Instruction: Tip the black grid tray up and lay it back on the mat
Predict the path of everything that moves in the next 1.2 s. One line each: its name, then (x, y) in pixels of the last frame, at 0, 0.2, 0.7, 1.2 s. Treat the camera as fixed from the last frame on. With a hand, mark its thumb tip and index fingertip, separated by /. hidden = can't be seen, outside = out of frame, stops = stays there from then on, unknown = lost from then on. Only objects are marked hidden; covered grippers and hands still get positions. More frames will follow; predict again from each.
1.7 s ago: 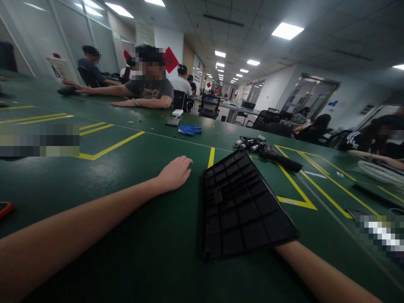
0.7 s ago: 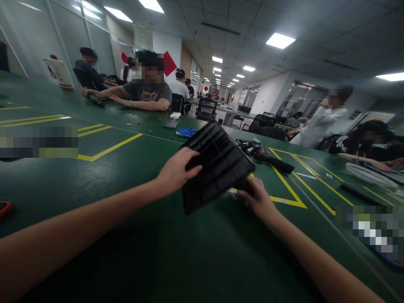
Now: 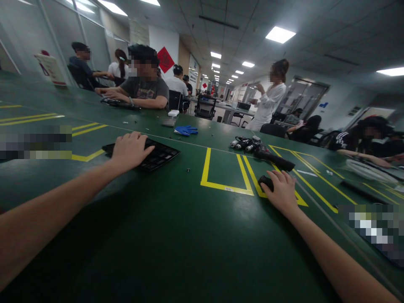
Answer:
left hand: (156, 146)/(147, 141) (199, 185)/(202, 176) (216, 230)/(224, 216) (189, 171)/(188, 172)
right hand: (262, 183)/(266, 173) (239, 199)/(236, 185) (246, 196)/(241, 185) (266, 185)/(269, 179)

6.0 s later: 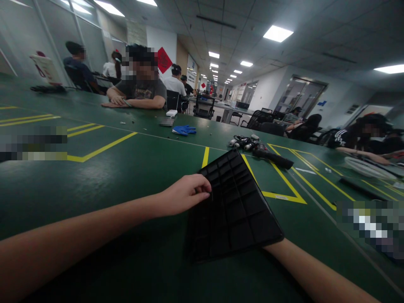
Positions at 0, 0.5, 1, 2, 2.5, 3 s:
black grid tray: hidden (230, 207) (214, 178) (150, 154) stops
left hand: (208, 196)/(210, 195) (209, 192)/(206, 187) (198, 179)/(194, 169) (186, 178)/(197, 177) outside outside/(244, 291)

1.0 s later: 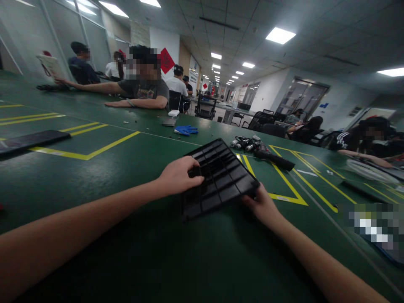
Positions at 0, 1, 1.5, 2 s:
black grid tray: (217, 178) (155, 153) stops
left hand: (200, 178)/(197, 169) (189, 177)/(199, 177) outside (229, 301)/(245, 288)

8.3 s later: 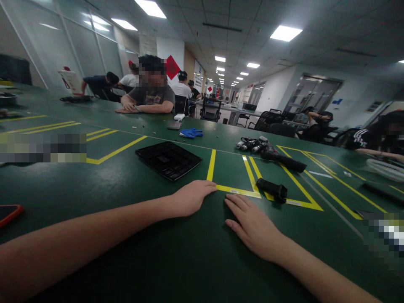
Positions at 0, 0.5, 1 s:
left hand: (208, 195)/(219, 191) (227, 282)/(245, 276) (209, 195)/(207, 194)
right hand: (228, 222)/(223, 201) (264, 190)/(264, 180) (264, 190)/(263, 181)

